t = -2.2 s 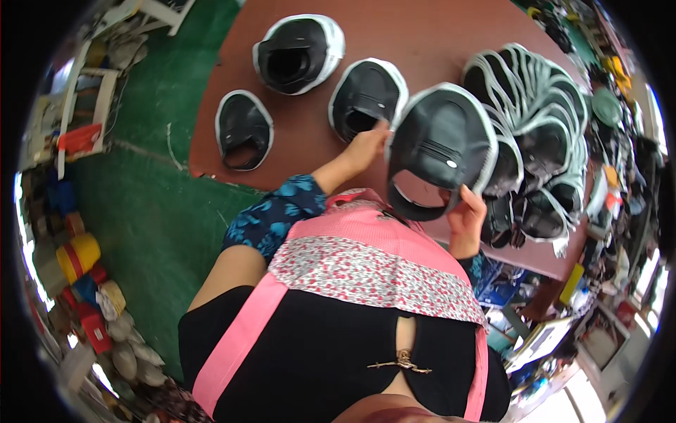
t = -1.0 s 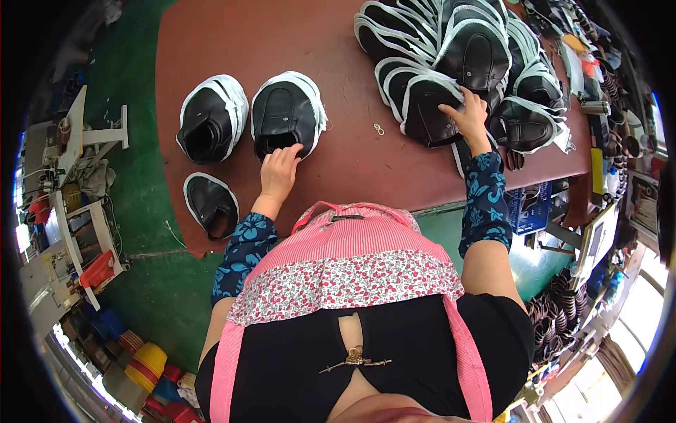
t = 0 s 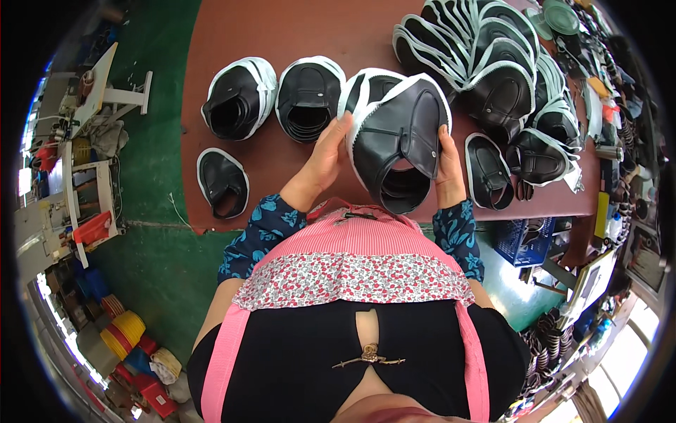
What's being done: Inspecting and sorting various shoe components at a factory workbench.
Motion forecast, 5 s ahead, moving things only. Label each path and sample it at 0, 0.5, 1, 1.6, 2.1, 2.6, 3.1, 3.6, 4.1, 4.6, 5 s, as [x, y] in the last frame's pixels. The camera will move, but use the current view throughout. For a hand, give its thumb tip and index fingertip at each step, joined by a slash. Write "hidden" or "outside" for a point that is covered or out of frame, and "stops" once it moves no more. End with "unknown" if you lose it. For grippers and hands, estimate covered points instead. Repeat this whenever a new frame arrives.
black shoe upper with white edge: [399, 143] [386, 143] [367, 136] [304, 101] [304, 101] [304, 101] hidden hidden hidden hidden hidden
black shoe upper with white edge: hidden hidden [407, 154] [414, 124] [389, 138] [397, 126] [303, 101] [307, 99] [307, 99] hidden hidden
black shoe upper with white edge: hidden hidden hidden hidden hidden hidden [432, 116] [386, 131] [390, 128] [314, 87] [305, 83]
black shoe upper with white edge: [499, 97] [499, 97] [499, 97] [499, 97] [499, 97] [499, 97] [499, 97] [499, 97] [499, 97] [499, 97] [508, 86]
left hand: [347, 115]/[366, 115] [333, 130]/[342, 128] [371, 168]/[358, 157] [337, 122]/[347, 114] [325, 128]/[323, 122] [377, 166]/[365, 149] [310, 142]/[310, 136] [353, 115]/[366, 111] [368, 167]/[359, 151] [314, 129]/[314, 118] [305, 121]/[299, 111]
right hand: [445, 124]/[425, 116] [433, 145]/[411, 131] [440, 132]/[412, 122] [461, 153]/[455, 165] [436, 133]/[409, 130] [427, 130]/[404, 119] [457, 136]/[446, 130] [443, 142]/[432, 141] [396, 133]/[383, 134] [515, 82]/[549, 80] [507, 76]/[538, 65]

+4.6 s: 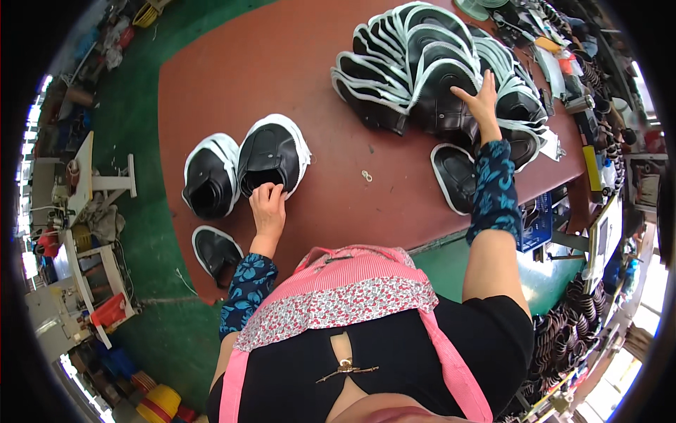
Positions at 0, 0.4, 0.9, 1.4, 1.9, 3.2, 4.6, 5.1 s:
black shoe upper with white edge: [446, 100] [443, 96] [417, 174] [344, 216] [334, 210] [338, 193] [235, 247] [199, 259]
black shoe upper with white edge: hidden hidden hidden hidden hidden hidden [339, 199] [327, 214]
left hand: [284, 194]/[281, 184] [275, 188]/[268, 181] [310, 192]/[294, 173] [308, 209]/[301, 190] [292, 205]/[288, 192] [336, 224]/[324, 216] [257, 245]/[245, 247] [323, 233]/[312, 227]
right hand: [455, 86]/[488, 68] [447, 82]/[474, 57] [424, 150]/[426, 141] [373, 161]/[360, 165] [385, 191]/[369, 180] [377, 172]/[365, 165] [373, 175]/[354, 177] [372, 175]/[349, 178]

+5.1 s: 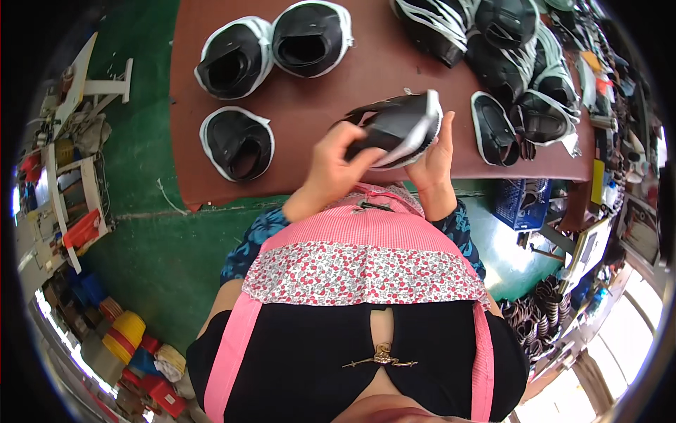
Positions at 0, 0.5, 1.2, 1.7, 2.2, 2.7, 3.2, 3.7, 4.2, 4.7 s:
black shoe upper with white edge: [389, 129] [299, 125] [355, 126] [256, 49] [254, 11] [248, 18] stops
black shoe upper with white edge: [420, 143] [424, 101] [401, 102] hidden hidden hidden hidden hidden hidden hidden
black shoe upper with white edge: hidden hidden hidden [402, 37] [401, 26] [382, 92] [394, 102] [335, 105] [311, 109] [311, 109]
black shoe upper with white edge: hidden hidden hidden hidden hidden hidden hidden [434, 103] [415, 109] [389, 113]
left hand: [374, 149]/[362, 137] [325, 157]/[313, 134] [371, 161]/[364, 136] [275, 81]/[274, 74] [277, 34]/[263, 18] [338, 89]/[348, 87] [348, 112]/[329, 85] [328, 129]/[314, 120] [340, 125]/[336, 121] [361, 123]/[354, 112]
right hand: [446, 111]/[419, 102] [460, 130]/[440, 107] [399, 106]/[383, 103] [398, 117]/[405, 108] [397, 54]/[411, 32] [441, 91]/[413, 83] [443, 102]/[420, 91] [442, 107]/[432, 94] [459, 117]/[434, 103] [456, 100]/[428, 86]

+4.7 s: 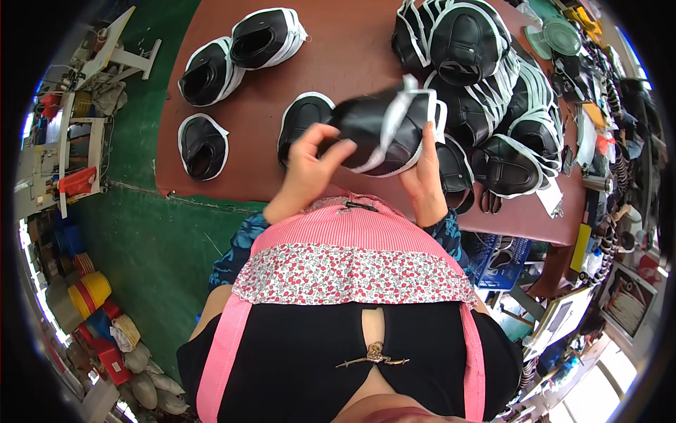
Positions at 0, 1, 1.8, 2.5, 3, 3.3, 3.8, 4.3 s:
black shoe upper with white edge: [372, 129] [198, 157] [204, 164] stops
black shoe upper with white edge: hidden [405, 134] [294, 129] [396, 116] stops
black shoe upper with white edge: hidden hidden [409, 139] [326, 161] [311, 146] [314, 136] [241, 41] [257, 44]
black shoe upper with white edge: hidden hidden hidden [365, 160] [349, 120] [364, 135] [389, 136] [393, 144]
left hand: [347, 145]/[341, 135] [215, 170]/[209, 165] [305, 162]/[300, 141] [330, 190]/[331, 150] [320, 147]/[334, 139] [318, 144]/[317, 127] [253, 41]/[228, 35] [326, 122]/[338, 107]
right hand: [436, 125]/[410, 114] [461, 139]/[434, 134] [454, 145]/[432, 135] [372, 142]/[362, 144] [360, 144]/[353, 144] [374, 147]/[366, 142] [423, 134]/[408, 126] [399, 118]/[400, 105]

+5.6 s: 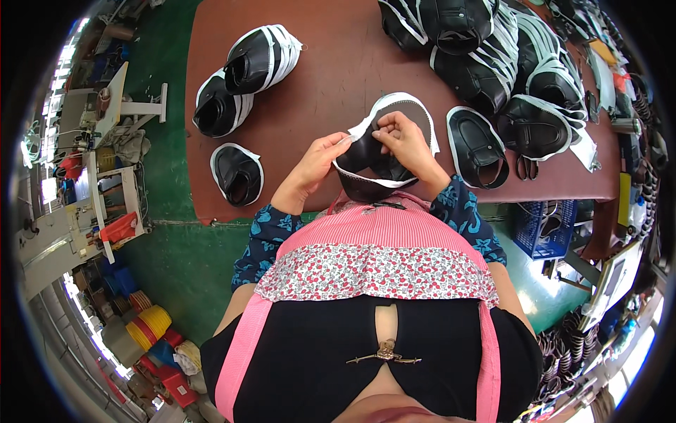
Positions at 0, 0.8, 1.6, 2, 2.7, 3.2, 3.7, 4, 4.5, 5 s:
black shoe upper with white edge: [386, 148] [392, 151] [384, 146] [417, 143] [384, 108] [398, 38] [373, 71] [378, 83] [363, 134] [349, 122]
left hand: [350, 143]/[359, 141] [347, 150]/[353, 133] [355, 154]/[356, 131] [366, 139]/[369, 118] [387, 138]/[368, 116] [335, 100]/[316, 93] [334, 35]/[350, 43] [349, 59]/[353, 51] [361, 169]/[352, 125] [377, 172]/[358, 123]
right hand: [377, 133]/[381, 131] [364, 171]/[359, 167] [375, 170]/[365, 164] [389, 165]/[379, 154] [393, 147]/[388, 135] [398, 153]/[401, 139] [406, 172]/[406, 163] [426, 108]/[416, 106] [381, 116]/[382, 105] [376, 141]/[381, 128]

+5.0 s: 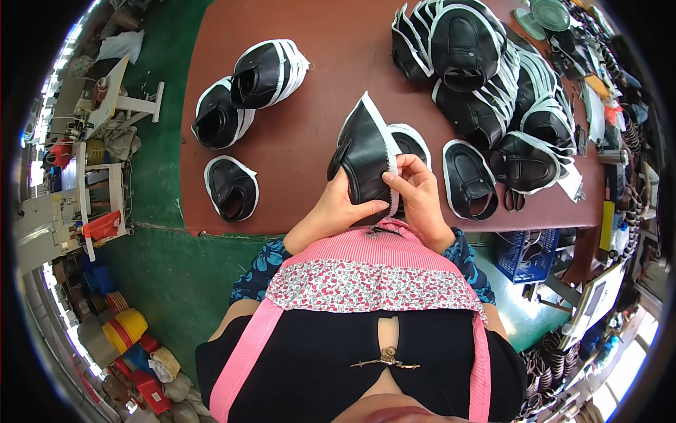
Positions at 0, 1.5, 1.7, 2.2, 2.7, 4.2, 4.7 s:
black shoe upper with white edge: [412, 145] [412, 145] [412, 145] [412, 145] [412, 145] [361, 166] [354, 168]
black shoe upper with white edge: [367, 157] [374, 183] [376, 190] [380, 180] [367, 171] [337, 107] [337, 107]
left hand: [385, 204]/[372, 157] [372, 183]/[366, 190] [372, 190]/[373, 191] [380, 201]/[380, 190] [361, 178]/[362, 187] [350, 148]/[365, 145] [362, 161]/[370, 153]
right hand: [387, 176]/[392, 165] [377, 187]/[373, 197] [380, 188]/[377, 191] [392, 174]/[385, 176] [368, 190]/[368, 193] [418, 160]/[393, 156] [385, 163]/[389, 165]

